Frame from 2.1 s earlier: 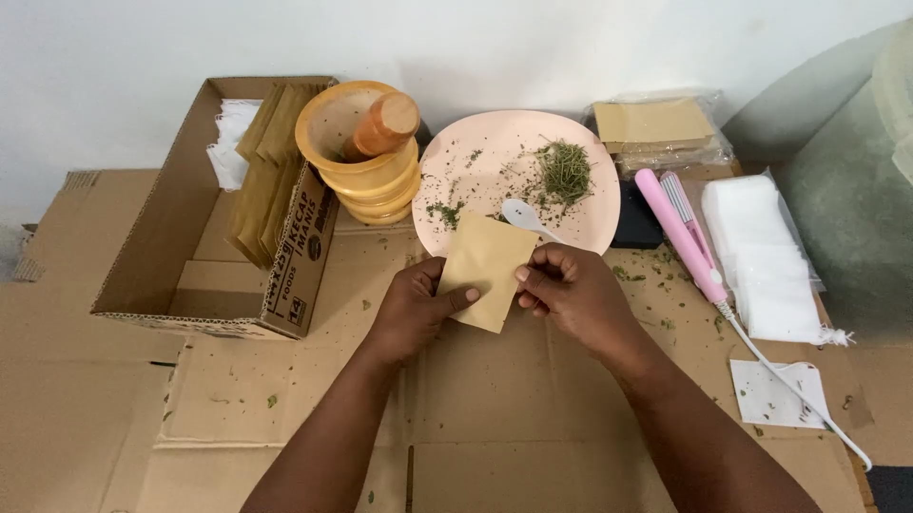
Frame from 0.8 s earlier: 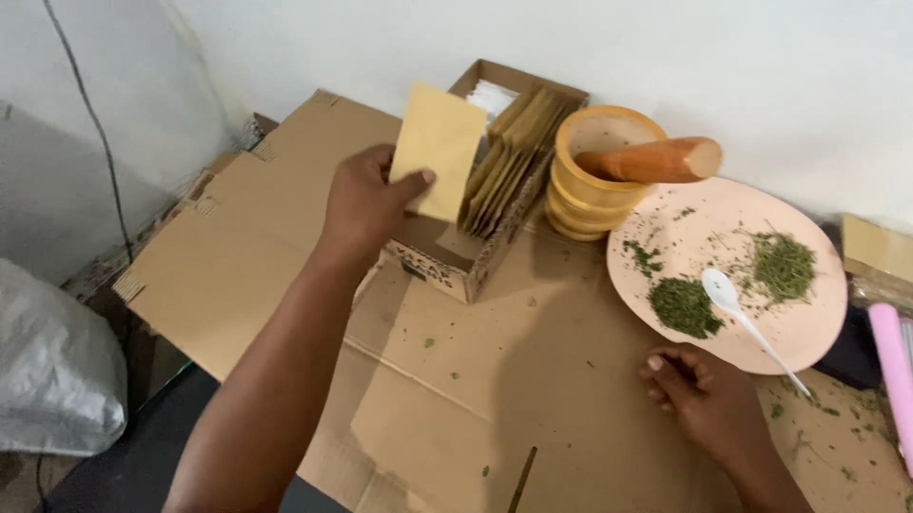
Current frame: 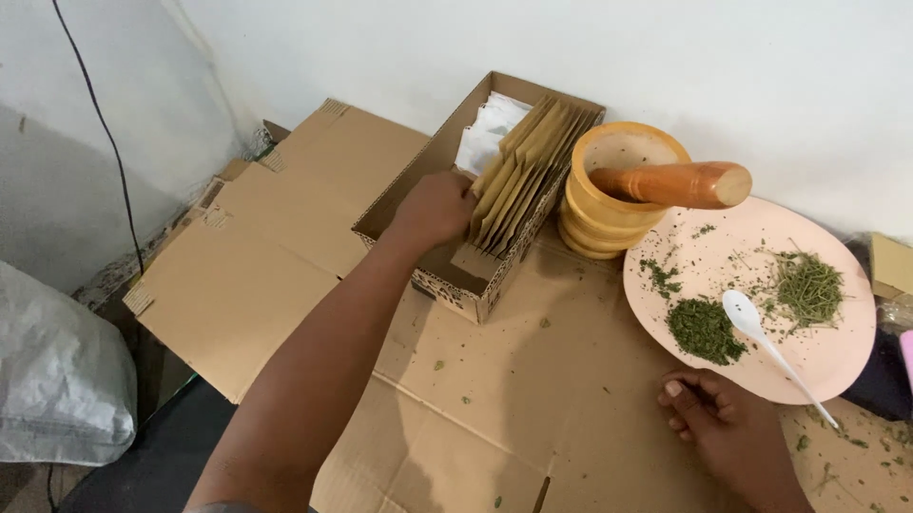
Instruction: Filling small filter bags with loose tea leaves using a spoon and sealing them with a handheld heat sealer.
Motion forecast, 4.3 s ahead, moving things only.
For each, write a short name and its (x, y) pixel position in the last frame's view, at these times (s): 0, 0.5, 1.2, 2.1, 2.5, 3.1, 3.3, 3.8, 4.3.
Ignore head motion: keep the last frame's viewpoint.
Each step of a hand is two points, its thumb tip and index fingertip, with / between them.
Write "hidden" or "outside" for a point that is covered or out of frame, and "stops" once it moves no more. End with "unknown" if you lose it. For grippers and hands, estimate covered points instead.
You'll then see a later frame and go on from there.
brown kraft paper pouch: (482, 188) (493, 201) (489, 205) (486, 209) hidden hidden hidden hidden hidden
left hand: (469, 193)/(460, 215) (485, 190)/(485, 206) (487, 184)/(480, 212) (475, 157)/(467, 160) (470, 157)/(485, 136) (482, 185)/(493, 136) (480, 186)/(490, 139) (479, 174)/(482, 148) (461, 134)/(468, 141)

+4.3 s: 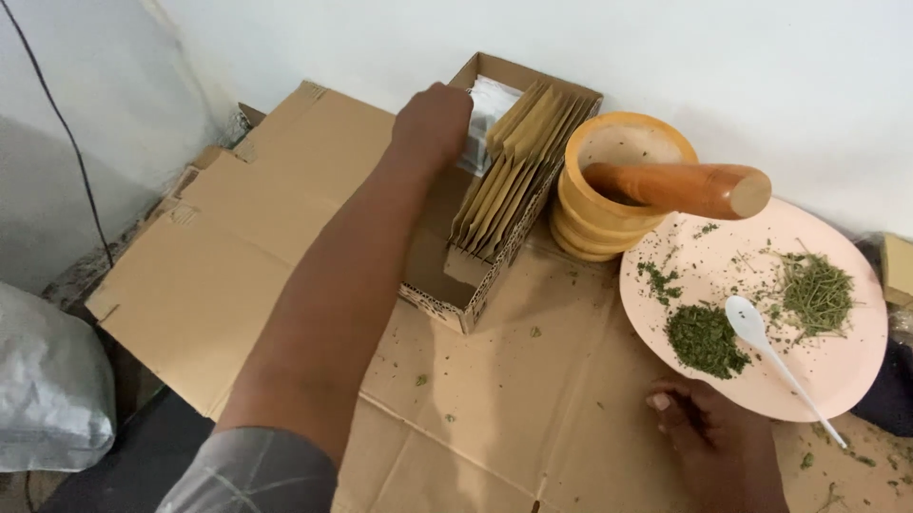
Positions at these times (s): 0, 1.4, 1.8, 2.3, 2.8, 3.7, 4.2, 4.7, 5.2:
white filter tea bag with string: (472, 143) hidden (460, 35) (622, 270) (744, 406) (723, 420) (728, 419) (723, 416) (726, 409)
left hand: (444, 125)/(451, 132) (428, 90)/(453, 24) (428, 57)/(407, 1) (539, 238)/(543, 214) (669, 366)/(669, 352) (676, 408)/(673, 381) (673, 403)/(679, 374) (674, 403)/(673, 367) (679, 393)/(673, 365)
right hand: (662, 399)/(653, 393) (657, 402)/(650, 396) (656, 402)/(651, 393) (654, 406)/(653, 386) (716, 399)/(726, 372) (711, 401)/(709, 388) (707, 403)/(710, 400) (704, 399)/(704, 390) (708, 398)/(710, 389)

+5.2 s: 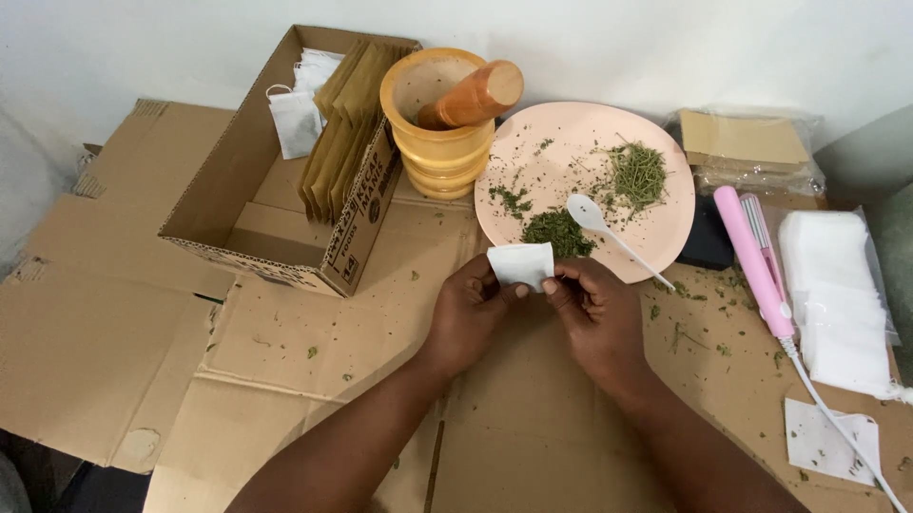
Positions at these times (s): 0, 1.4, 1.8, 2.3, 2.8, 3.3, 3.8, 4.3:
white filter tea bag with string: (521, 265) (545, 289) (529, 295) (527, 279) (517, 267) (520, 268) (537, 271) (534, 267)
left hand: (529, 282)/(524, 262) (498, 301)/(515, 239) (531, 308)/(534, 272) (527, 289)/(523, 276) (515, 274)/(511, 257) (516, 281)/(517, 255) (528, 296)/(523, 261) (525, 287)/(522, 257)
right hand: (548, 277)/(550, 270) (566, 289)/(549, 282) (557, 296)/(553, 279) (563, 285)/(566, 250) (594, 265)/(592, 244) (554, 289)/(562, 254) (559, 282)/(556, 276) (570, 271)/(575, 244)

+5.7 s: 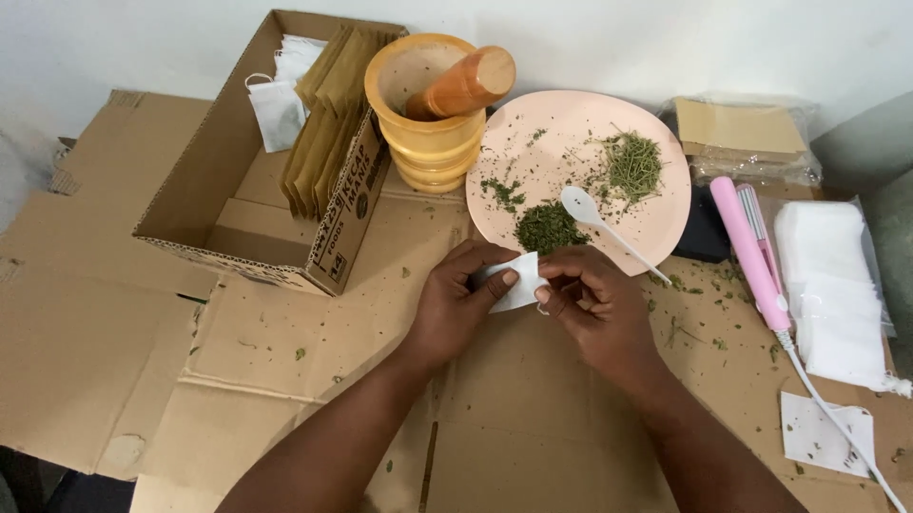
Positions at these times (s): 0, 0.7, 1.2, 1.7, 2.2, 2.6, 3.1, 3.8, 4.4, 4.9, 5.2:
white filter tea bag with string: (514, 281) (517, 283) (517, 283) (520, 290) (519, 292) (521, 291) (527, 272) (500, 223) (521, 199) (537, 201) (541, 202)
left hand: (515, 272)/(517, 253) (518, 276)/(520, 257) (525, 283)/(523, 254) (524, 283)/(532, 258) (522, 283)/(531, 256) (520, 282)/(530, 251) (525, 291)/(521, 248) (490, 238)/(486, 207) (513, 208)/(514, 177) (528, 205)/(533, 172) (529, 201)/(535, 171)
right hand: (537, 285)/(541, 274) (535, 291)/(537, 283) (547, 298)/(531, 287) (562, 293)/(540, 282) (552, 297)/(532, 291) (540, 296)/(527, 294) (550, 271)/(542, 284) (548, 283)/(537, 277) (510, 320)/(498, 317) stops

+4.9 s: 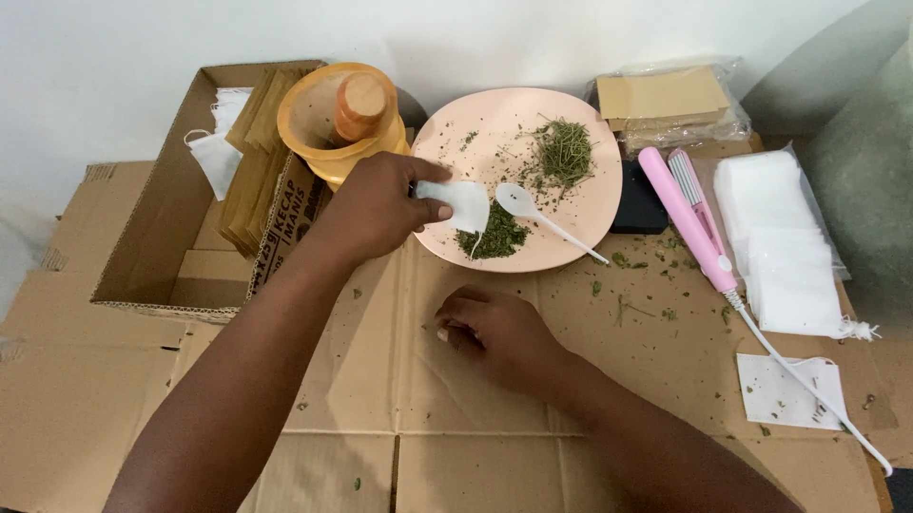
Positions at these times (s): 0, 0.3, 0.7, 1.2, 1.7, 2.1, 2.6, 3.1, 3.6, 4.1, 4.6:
white filter tea bag with string: (455, 204) (459, 204) (458, 202) (462, 203) (462, 202) (462, 202) (462, 201) (462, 203) (448, 198) (435, 198) (444, 194)
left hand: (444, 209)/(447, 176) (444, 205)/(449, 175) (443, 203)/(449, 176) (446, 205)/(453, 183) (448, 201)/(457, 179) (447, 204)/(455, 188) (449, 201)/(459, 181) (445, 202)/(455, 190) (435, 202)/(445, 168) (426, 207)/(430, 186) (433, 190)/(437, 178)
right hand: (451, 327)/(441, 321) (450, 327)/(440, 318) (450, 327)/(440, 319) (450, 323)/(440, 318) (450, 325)/(440, 318) (449, 327)/(439, 318) (446, 326)/(438, 320) (450, 325)/(438, 319) (445, 324)/(436, 316) (463, 285)/(456, 276) (455, 295)/(446, 292)

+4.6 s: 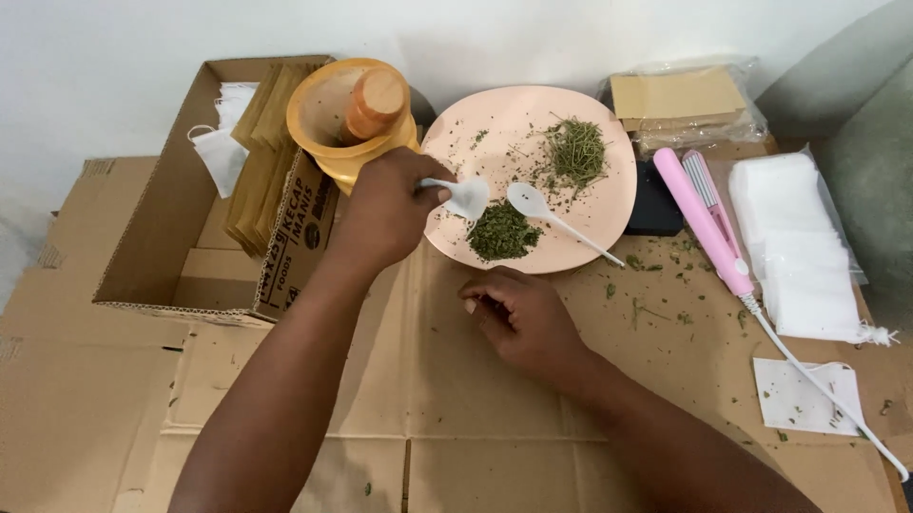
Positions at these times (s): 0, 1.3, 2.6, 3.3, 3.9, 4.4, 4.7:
white filter tea bag with string: (459, 195) (497, 196) (525, 217) (499, 221) stops
left hand: (448, 191)/(452, 179) (473, 211)/(467, 163) (519, 244)/(511, 215) (501, 235)/(491, 189) (499, 236)/(494, 199) (489, 225)/(489, 203) (498, 242)/(488, 207)
right hand: (471, 298)/(462, 295) (513, 235)/(534, 197) (562, 201)/(561, 179) (533, 229)/(541, 210) (535, 228)/(542, 223) (529, 224)/(525, 224) (535, 220)/(530, 220)

